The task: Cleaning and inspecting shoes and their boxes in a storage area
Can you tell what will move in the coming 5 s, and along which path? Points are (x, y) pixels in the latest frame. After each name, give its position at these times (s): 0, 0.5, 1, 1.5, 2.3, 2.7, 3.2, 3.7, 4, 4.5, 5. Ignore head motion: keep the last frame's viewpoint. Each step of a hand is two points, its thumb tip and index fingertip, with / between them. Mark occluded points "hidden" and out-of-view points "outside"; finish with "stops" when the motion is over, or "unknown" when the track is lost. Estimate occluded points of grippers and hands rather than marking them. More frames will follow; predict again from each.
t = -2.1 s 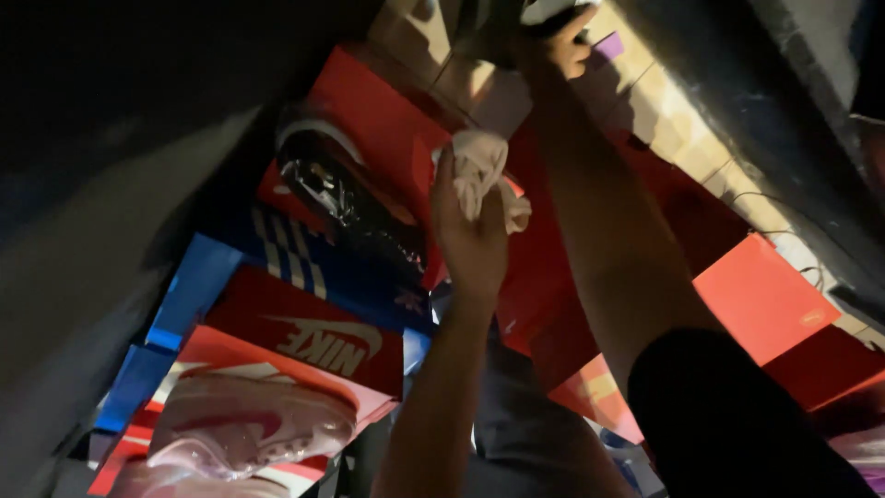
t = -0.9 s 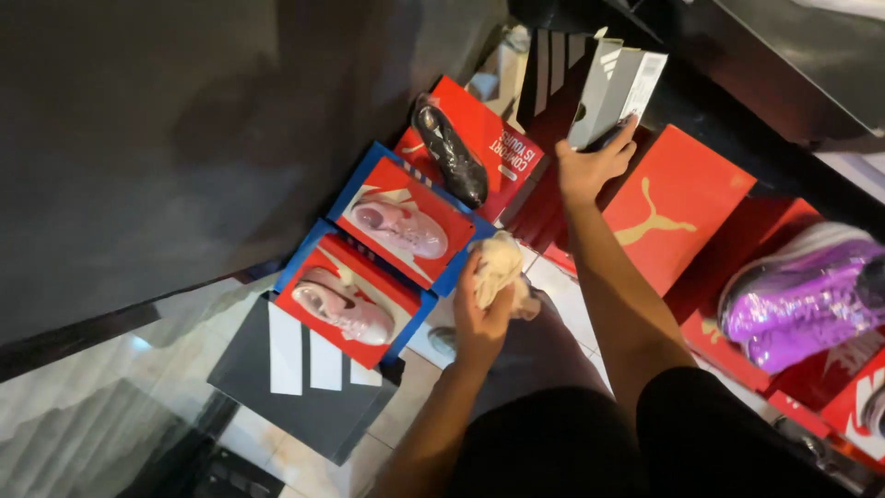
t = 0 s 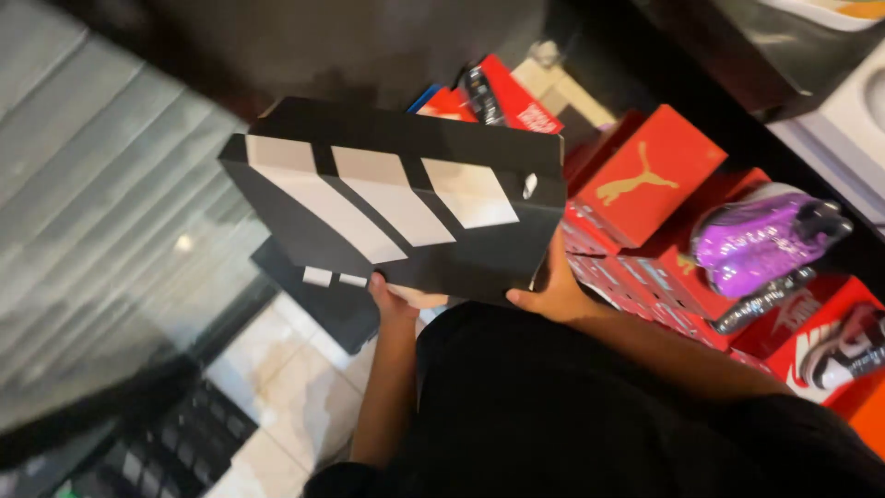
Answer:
cream cleaning cloth: (419, 296) (356, 389) (303, 351) (321, 334) (323, 330) (323, 329) (300, 338) (322, 335) (328, 332) (332, 338) (356, 340)
black Adidas shoebox: (401, 201) (323, 312) (321, 292) (325, 272) (326, 266) (328, 267) (300, 273) (304, 272) (322, 273) (326, 273) (333, 277)
left hand: (367, 274)/(396, 245) (325, 373)/(311, 349) (292, 322)/(280, 327) (313, 316)/(294, 303) (316, 310)/(297, 299) (316, 311)/(295, 297) (298, 325)/(273, 320) (316, 313)/(289, 303) (306, 310)/(285, 307) (316, 314)/(300, 309) (371, 338)/(365, 308)
right hand: (505, 303)/(545, 214) (411, 302)/(388, 252) (370, 316)/(376, 275) (336, 230)/(339, 203) (306, 190)/(318, 192) (309, 191)/(320, 193) (292, 226)/(283, 206) (303, 267)/(288, 228) (333, 245)/(345, 225) (347, 256)/(363, 244) (417, 294)/(400, 268)

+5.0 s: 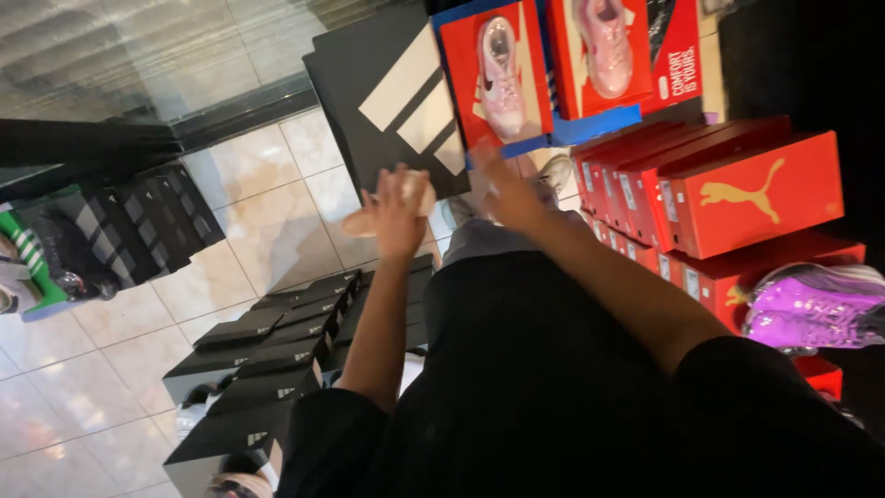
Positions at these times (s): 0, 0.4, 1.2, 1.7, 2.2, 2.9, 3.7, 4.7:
cream cleaning cloth: (394, 205) (393, 217) (524, 283) (532, 285) (507, 360) (461, 416) (340, 401) outside
white plastic-wrapped sneaker: (411, 369) (411, 369) (411, 369) (411, 369) (411, 369) (411, 369) (362, 421) outside
left hand: (408, 210)/(421, 176) (416, 209)/(428, 178) (542, 279)/(523, 270) (527, 286)/(509, 269) (508, 366)/(488, 357) (434, 434)/(428, 418) (366, 413)/(374, 409) outside
right hand: (480, 189)/(478, 152) (485, 201)/(459, 164) (540, 257)/(511, 238) (552, 295)/(520, 249) (516, 359)/(490, 346) (458, 420)/(442, 404) (351, 401)/(338, 395) outside

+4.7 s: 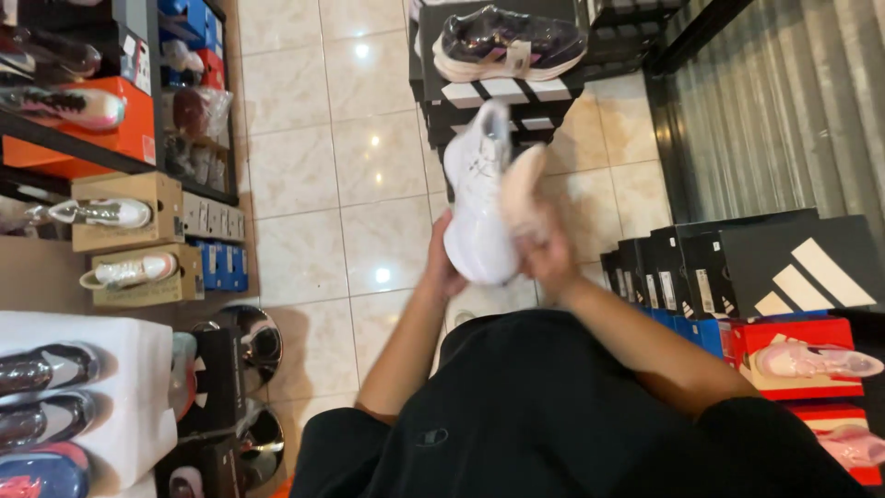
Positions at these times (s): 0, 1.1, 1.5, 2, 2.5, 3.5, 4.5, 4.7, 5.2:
cream cleaning cloth: (523, 191) (573, 202) (613, 74) (637, 147) (718, 112) (597, 240) (696, 221) (561, 171) (601, 213)
white plastic-wrapped sneaker: (481, 196) (546, 152) (569, 212) (584, 208) (650, 161) (533, 217) (568, 230) (587, 231) (560, 133)
left hand: (443, 207)/(476, 201) (539, 257)/(523, 214) (541, 272)/(528, 190) (558, 258)/(538, 174) (604, 234)/(566, 145) (472, 203)/(536, 186) (465, 222)/(481, 178) (487, 214)/(490, 169) (544, 194)/(471, 129)
right hand: (525, 237)/(535, 206) (550, 235)/(562, 214) (649, 67)/(582, 48) (630, 193)/(673, 148) (708, 159)/(706, 123) (626, 272)/(618, 232) (694, 265)/(674, 230) (561, 224)/(563, 192) (599, 223)/(611, 189)

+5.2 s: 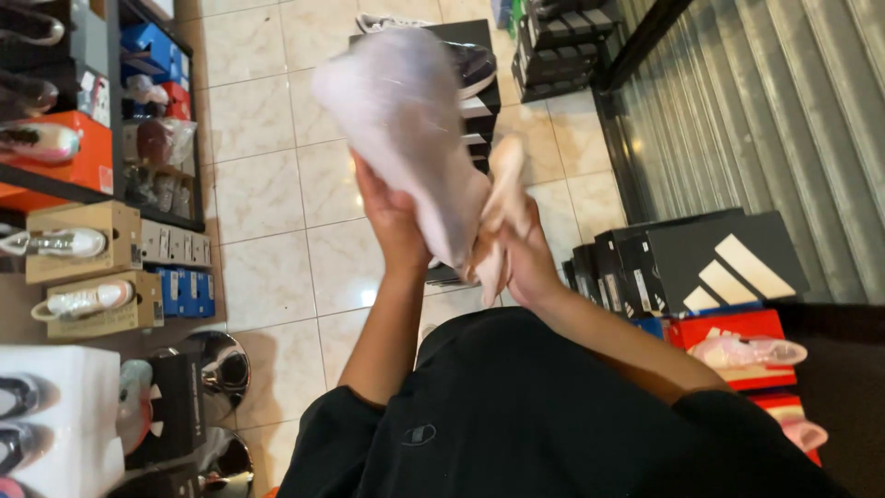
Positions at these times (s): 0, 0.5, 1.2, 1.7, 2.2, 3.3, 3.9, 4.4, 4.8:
cream cleaning cloth: (501, 214) (561, 194) (705, 240) (739, 285) (812, 221) (736, 298) (731, 251) (540, 263) (492, 256)
white plastic-wrapped sneaker: (408, 138) (559, 280) (629, 231) (743, 232) (753, 233) (744, 257) stops
white plastic-wrapped sneaker: hidden (424, 220) (424, 220) (424, 220) (424, 220) (424, 220) (424, 220) (424, 215) (441, 209)
left hand: (412, 196)/(356, 141) (536, 295)/(568, 241) (587, 236)/(606, 254) (713, 225)/(720, 215) (753, 234)/(736, 218) (732, 261)/(737, 250) (647, 252)/(652, 236) (440, 246)/(413, 233) (449, 218)/(429, 209)
right hand: (497, 224)/(510, 192) (581, 243)/(558, 231) (676, 281)/(714, 256) (738, 306)/(720, 292) (837, 228)/(839, 210) (728, 289)/(745, 280) (730, 261)/(743, 246) (538, 270)/(536, 253) (492, 260)/(498, 241)

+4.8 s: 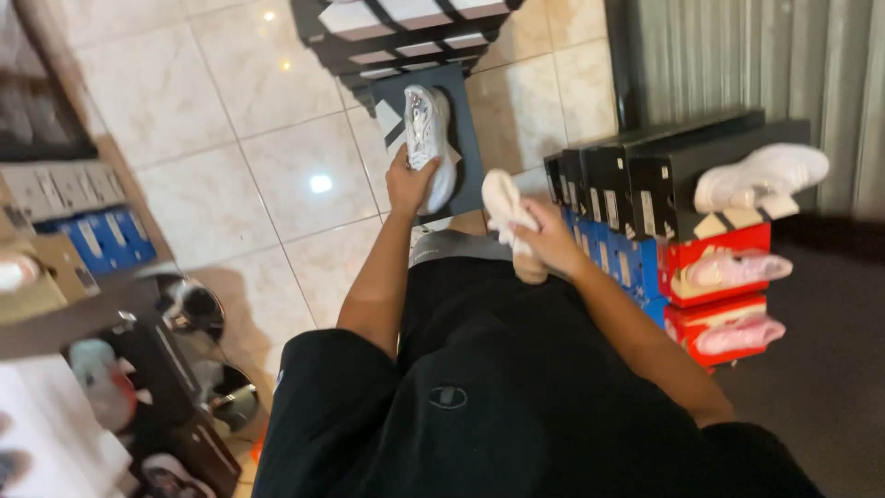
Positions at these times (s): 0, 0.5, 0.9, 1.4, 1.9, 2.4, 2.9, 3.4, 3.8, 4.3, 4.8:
cream cleaning cloth: (509, 221) (537, 168) (584, 170) (606, 181) outside outside (607, 224) (593, 221) (651, 176) outside (609, 216)
white plastic-wrapped sneaker: (429, 142) (533, 164) (601, 86) (599, 32) (623, 107) (618, 95) (582, 62) (607, 96) (541, 138) (578, 161) (488, 118)
left hand: (442, 158)/(412, 143) (535, 190)/(519, 141) (580, 159)/(541, 69) (590, 137)/(560, 76) (604, 176)/(590, 96) (598, 167)/(573, 88) (589, 149)/(532, 70) (558, 115)/(508, 48) (610, 118)/(530, 27) (588, 183)/(535, 42) (519, 91)/outside
right hand: (510, 228)/(514, 201) (574, 166)/(562, 121) (581, 203)/(625, 136) (612, 226)/(652, 181) outside outside (632, 191)/(644, 90) (674, 154)/(637, 95) (668, 167)/(656, 129) (685, 79)/(675, 19) (592, 252)/(594, 203)

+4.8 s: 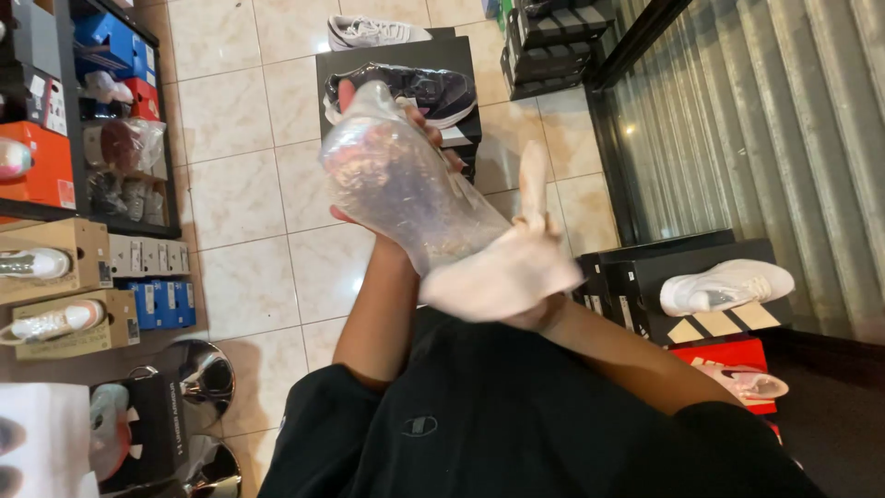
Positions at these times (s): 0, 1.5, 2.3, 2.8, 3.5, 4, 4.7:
cream cleaning cloth: (505, 266) (541, 143) (573, 260) (572, 192) (509, 325) (679, 314) (731, 319)
white plastic-wrapped sneaker: (408, 187) (482, 170) (535, 181) (515, 200) (526, 207) (735, 351) (813, 259)
left hand: (395, 158)/(387, 92) (441, 193)/(423, 150) (484, 181)/(477, 138) (485, 249)/(472, 197) (494, 275)/(470, 201) (658, 311)/(736, 304) (734, 282)/(748, 240)
right hand: (493, 294)/(492, 255) (554, 158)/(532, 132) (564, 179)/(530, 152) (523, 249)/(542, 198) (518, 293)/(528, 262) (698, 358)/(676, 326) (720, 319)/(739, 294)

